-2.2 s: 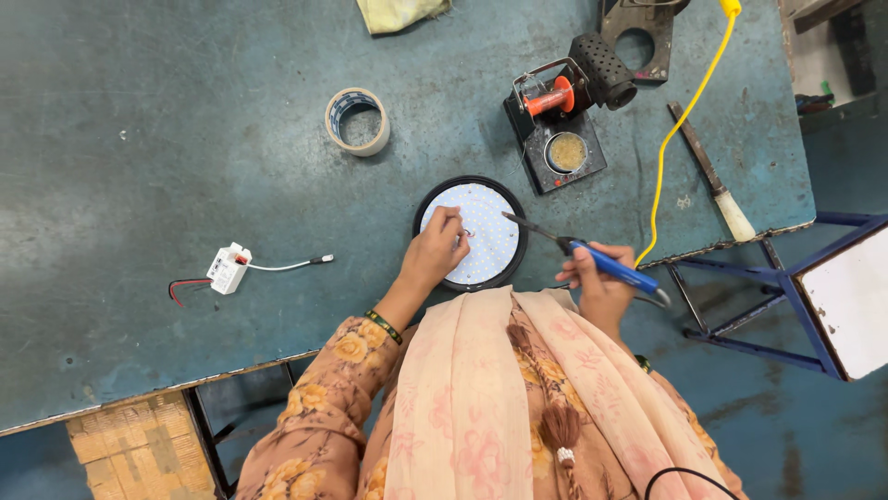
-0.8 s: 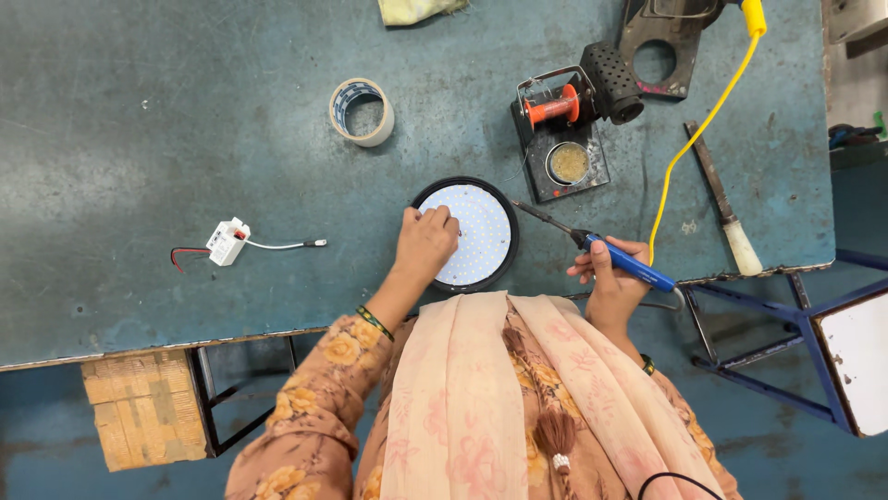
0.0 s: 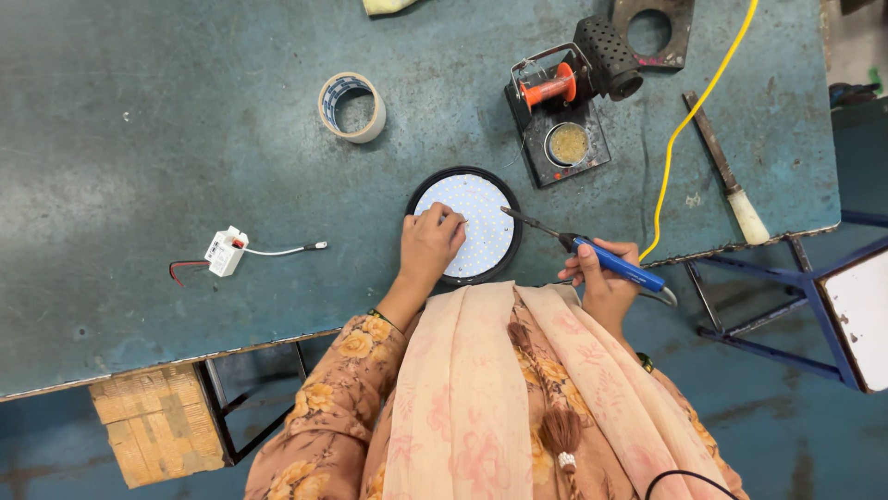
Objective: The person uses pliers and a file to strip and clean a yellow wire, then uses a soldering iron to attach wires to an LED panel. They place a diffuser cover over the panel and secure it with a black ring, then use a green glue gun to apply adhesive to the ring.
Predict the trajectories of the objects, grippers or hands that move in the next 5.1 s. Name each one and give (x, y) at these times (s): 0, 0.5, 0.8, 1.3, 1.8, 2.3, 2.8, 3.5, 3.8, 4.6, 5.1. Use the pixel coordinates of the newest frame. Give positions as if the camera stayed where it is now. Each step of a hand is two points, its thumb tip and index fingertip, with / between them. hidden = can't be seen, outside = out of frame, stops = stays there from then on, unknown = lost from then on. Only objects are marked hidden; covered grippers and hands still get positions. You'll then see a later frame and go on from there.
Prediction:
blue-handled soldering iron: (587, 249) (574, 254) (564, 256) (549, 256) (543, 257) (543, 257) (540, 260) (537, 261) (537, 260) (580, 251) (606, 247)
left hand: (462, 227)/(460, 223) (463, 232)/(460, 227) (464, 232)/(461, 228) (465, 230)/(463, 228) (465, 231)/(462, 229) (466, 232)/(462, 231) (466, 231)/(461, 229) (466, 229)/(462, 229) (464, 229)/(460, 229) (470, 220)/(461, 207) (405, 199)/(387, 179)
right hand: (584, 247)/(597, 244) (564, 251)/(582, 246) (554, 255)/(572, 248) (534, 257)/(549, 248) (528, 256)/(543, 249) (528, 256)/(543, 249) (525, 259)/(541, 253) (523, 260)/(537, 254) (522, 259)/(537, 252) (572, 247)/(587, 245) (602, 245)/(617, 243)

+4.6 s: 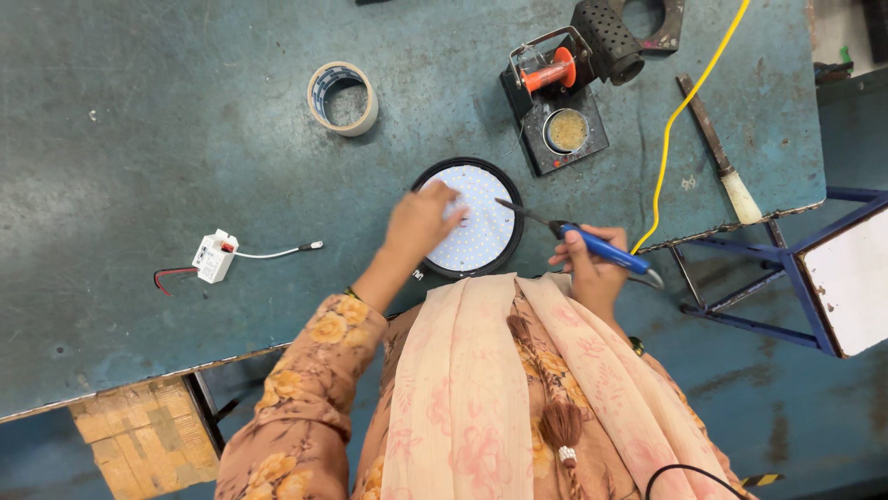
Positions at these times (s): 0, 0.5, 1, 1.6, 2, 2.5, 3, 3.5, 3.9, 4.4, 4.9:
blue-handled soldering iron: (579, 237) (606, 231) (590, 224) (589, 246) (593, 239) (605, 232) (596, 223) (601, 238) (607, 244) (575, 233) (573, 243)
left hand: (467, 210)/(457, 198) (397, 192)/(378, 171) (430, 247)/(417, 247) (452, 214)/(447, 211) (463, 216)/(453, 213) (408, 191)/(391, 171) (468, 224)/(455, 217) (462, 223)/(458, 220) (429, 186)/(422, 160) (445, 240)/(434, 229) (453, 227)/(449, 223)
right hand: (572, 233)/(586, 230) (602, 230)/(616, 227) (587, 224)/(601, 220) (587, 245)/(601, 243) (591, 239)/(606, 236) (601, 231)/(616, 228) (592, 222)/(606, 218) (603, 240)/(616, 236) (606, 243)/(621, 240) (574, 234)/(587, 229) (569, 243)/(583, 238)

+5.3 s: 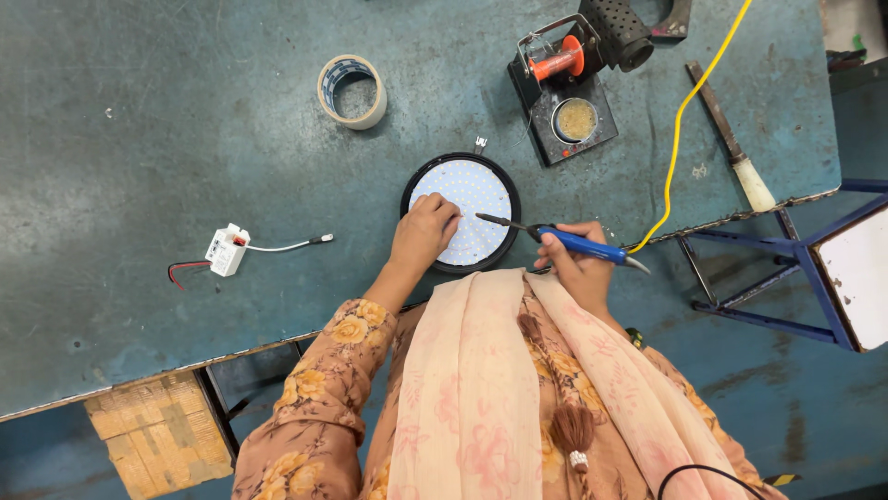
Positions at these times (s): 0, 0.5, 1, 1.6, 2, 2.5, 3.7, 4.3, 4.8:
blue-handled soldering iron: (558, 237) (542, 232) (539, 232) (538, 233) (540, 237) (595, 216) (681, 61) (645, 40) (596, 78)
left hand: (459, 219)/(455, 215) (461, 220)/(457, 216) (460, 219)/(457, 216) (458, 221)/(455, 217) (459, 221)/(456, 217) (460, 221)/(457, 216) (386, 244)/(381, 230) (391, 237)/(387, 223) (426, 218)/(404, 206)
right hand: (548, 237)/(562, 231) (534, 231)/(547, 224) (532, 230)/(544, 224) (529, 232)/(542, 225) (531, 237)/(545, 227) (604, 212)/(609, 212) (688, 46)/(698, 46) (679, 32)/(668, 51) (599, 95)/(617, 86)

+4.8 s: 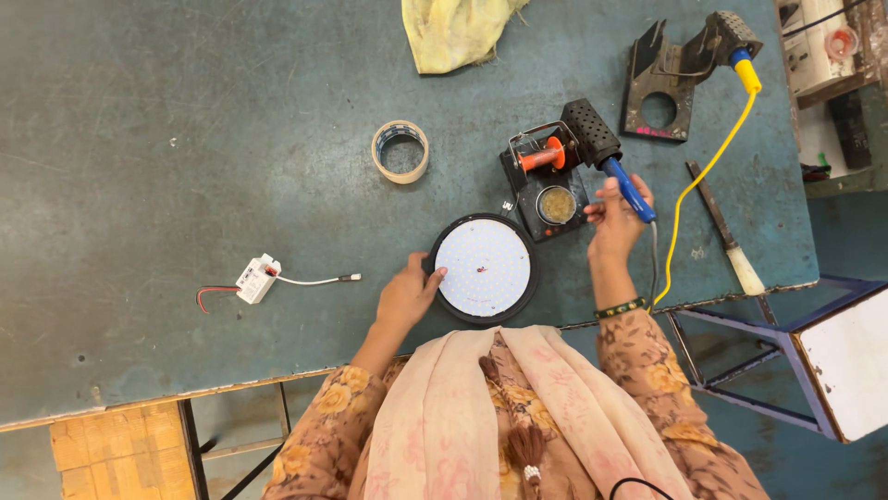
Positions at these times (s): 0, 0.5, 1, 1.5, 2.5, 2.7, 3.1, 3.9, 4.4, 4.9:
round black-rimmed LED panel: (483, 268) (484, 266) (407, 340) outside outside outside outside outside outside outside
white LED driver with wires: (258, 279) (258, 279) (258, 279) (258, 279) outside outside outside outside outside outside
left hand: (443, 270)/(422, 256) (438, 261)/(427, 251) (370, 373)/(356, 367) outside outside outside outside outside outside outside
right hand: (609, 181)/(624, 175) (535, 284)/(538, 275) (480, 348)/(465, 307) (316, 412)/(300, 399) (20, 373)/outside outside outside outside outside outside

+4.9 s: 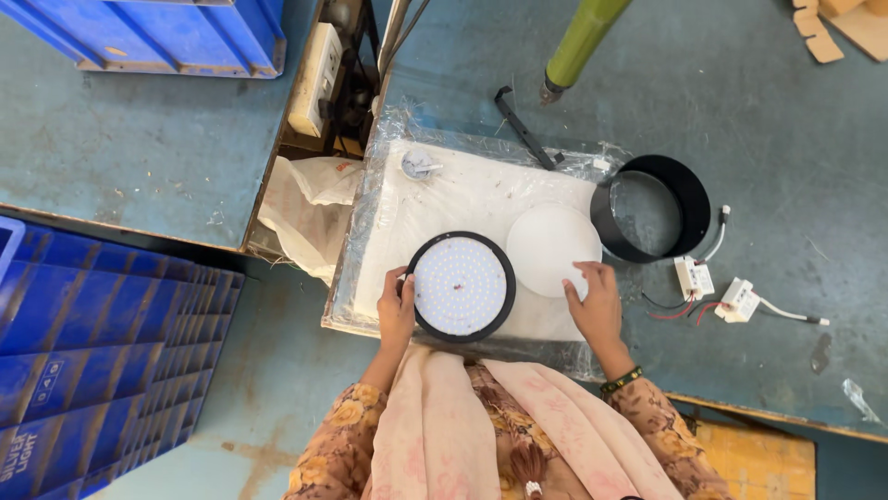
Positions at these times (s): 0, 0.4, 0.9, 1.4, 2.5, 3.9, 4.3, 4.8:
round black-rimmed LED panel: (459, 286) (461, 261) (452, 255) stops
white round diffuser cover: (554, 250) (554, 251) (551, 252) (571, 272) (635, 337) (512, 298) (521, 305) (520, 288)
left hand: (410, 276)/(406, 269) (416, 252)/(409, 246) (397, 294)/(376, 274) (427, 357)/(428, 328) (440, 340)/(439, 320) (462, 304)/(447, 271) (436, 293)/(477, 293) (439, 293)/(468, 286)
right hand: (565, 283)/(576, 265) (583, 273)/(596, 252) (578, 275)/(593, 266) (610, 291)/(606, 280) (650, 386)/(630, 350) (559, 316)/(533, 298) (559, 305)/(557, 292) (599, 276)/(552, 265)

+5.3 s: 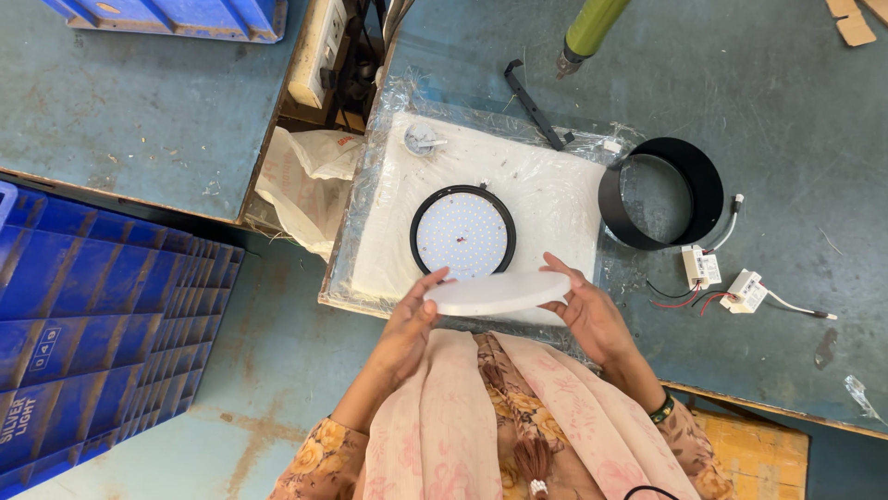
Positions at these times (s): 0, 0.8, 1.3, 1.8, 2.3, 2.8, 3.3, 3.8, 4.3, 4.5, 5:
round black-rimmed LED panel: (462, 236) (462, 236) (462, 236) (458, 237) (455, 240) (476, 250) stops
white round diffuser cover: (498, 293) (491, 300) (581, 285) (609, 308) (628, 294) (619, 282) (607, 302) (600, 299) (566, 270) (533, 266) (490, 247)
left hand: (432, 302)/(448, 271) (462, 342)/(445, 288) (419, 236)/(417, 214) (417, 214)/(415, 203) (408, 232)/(406, 227) (422, 250)/(424, 244) (473, 196)/(481, 194) (467, 199)/(469, 191) (495, 193)/(486, 191) (474, 240)/(470, 227) (450, 280)/(439, 225)
right hand: (575, 277)/(547, 261) (531, 344)/(521, 265) (646, 333)/(593, 276) (661, 369)/(619, 301) (681, 353)/(629, 284) (672, 343)/(624, 275) (646, 363)/(627, 296) (644, 357)/(616, 299) (629, 318)/(574, 279) (594, 307)/(548, 266) (517, 306)/(517, 223)

